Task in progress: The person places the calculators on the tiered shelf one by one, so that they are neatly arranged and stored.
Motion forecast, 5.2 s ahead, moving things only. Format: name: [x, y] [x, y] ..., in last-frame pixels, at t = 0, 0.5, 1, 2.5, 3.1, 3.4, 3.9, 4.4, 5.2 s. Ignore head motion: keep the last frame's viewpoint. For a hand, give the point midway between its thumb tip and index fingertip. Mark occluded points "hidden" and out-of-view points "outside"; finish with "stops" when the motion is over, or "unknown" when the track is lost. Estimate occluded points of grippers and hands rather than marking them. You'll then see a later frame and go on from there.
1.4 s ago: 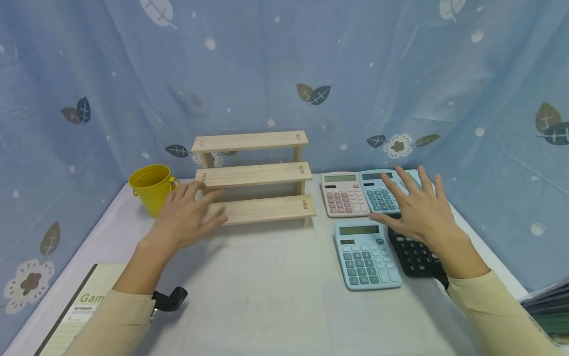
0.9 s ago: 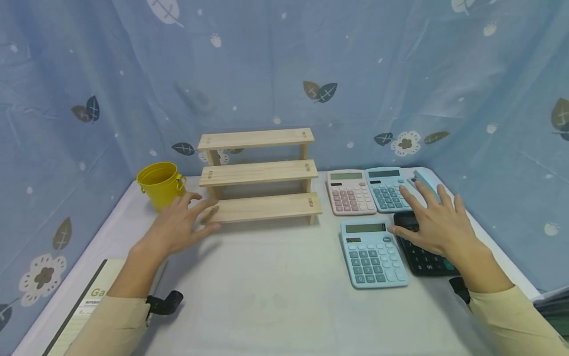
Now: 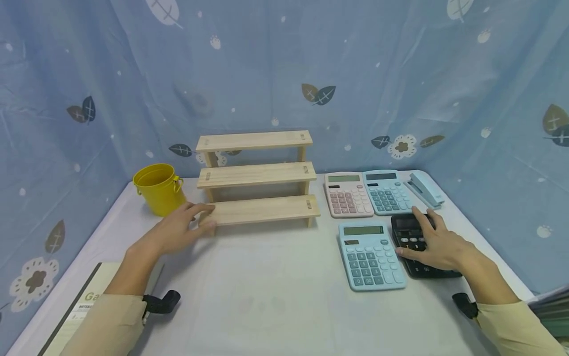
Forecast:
black calculator: [424, 245] [424, 246] [414, 229] [345, 175] [316, 158] [301, 151] [279, 134] [267, 129] [249, 135]
right hand: [411, 229] [415, 232] [414, 215] [345, 161] [316, 144] [301, 138] [276, 123] [263, 119] [243, 135]

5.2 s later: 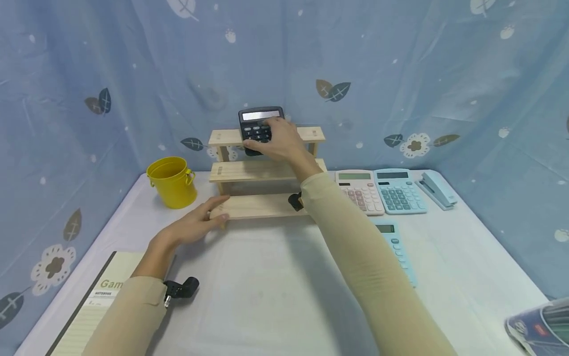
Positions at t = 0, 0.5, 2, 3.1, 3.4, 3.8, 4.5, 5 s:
black calculator: [262, 131] [250, 131] stops
right hand: [256, 130] [248, 132] [267, 144] [331, 187] [343, 194] [359, 209] [368, 225] [363, 234]

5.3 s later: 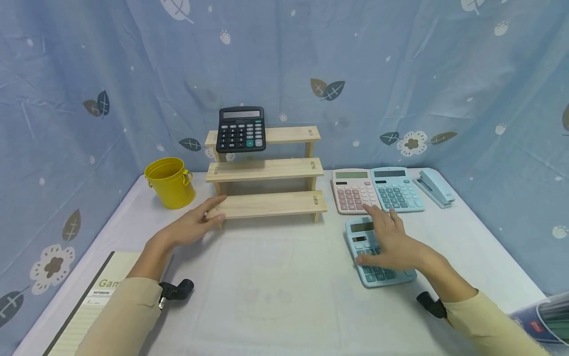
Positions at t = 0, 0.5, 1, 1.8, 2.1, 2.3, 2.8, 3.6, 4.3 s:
light blue calculator: [379, 251] [375, 252] [373, 247] [359, 220] [350, 203] [340, 193] [325, 168] [308, 139] [297, 131]
right hand: [361, 234] [370, 247] [374, 241] [368, 214] [360, 197] [350, 188] [333, 161] [309, 129] [293, 131]

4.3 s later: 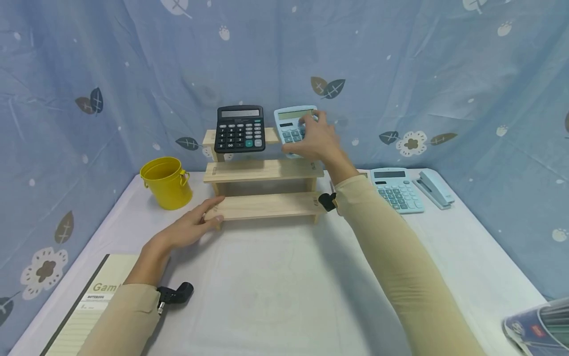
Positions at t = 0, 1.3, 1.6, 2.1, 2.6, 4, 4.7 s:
light blue calculator: [298, 131] [287, 127] stops
right hand: [293, 131] [285, 132] [295, 133] [313, 138] [341, 150] [389, 182] [397, 195]

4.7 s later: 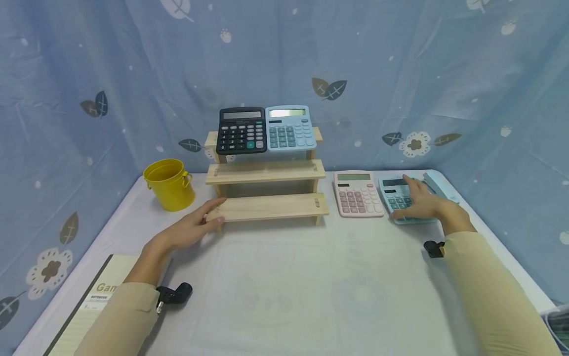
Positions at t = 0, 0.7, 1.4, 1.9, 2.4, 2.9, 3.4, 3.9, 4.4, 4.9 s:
light blue calculator: [405, 200] [412, 197] [389, 188] [371, 185] [346, 181] [319, 179] [295, 181] [280, 179] [265, 177] [257, 173]
right hand: [400, 196] [418, 189] [401, 180] [382, 177] [353, 175] [327, 180] [299, 180] [282, 179] [267, 174] [258, 171]

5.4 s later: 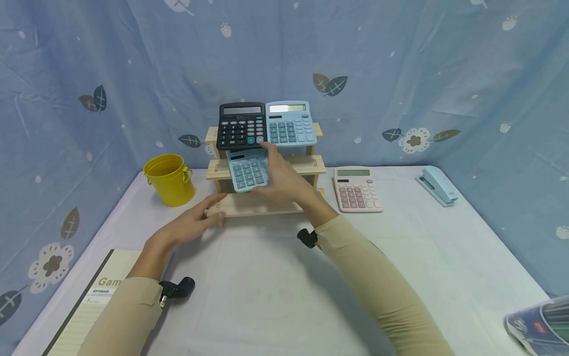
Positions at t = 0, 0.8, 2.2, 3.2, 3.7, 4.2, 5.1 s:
right hand: [256, 166] [251, 162] [295, 170] [343, 169] [347, 172] [347, 177] [360, 171]

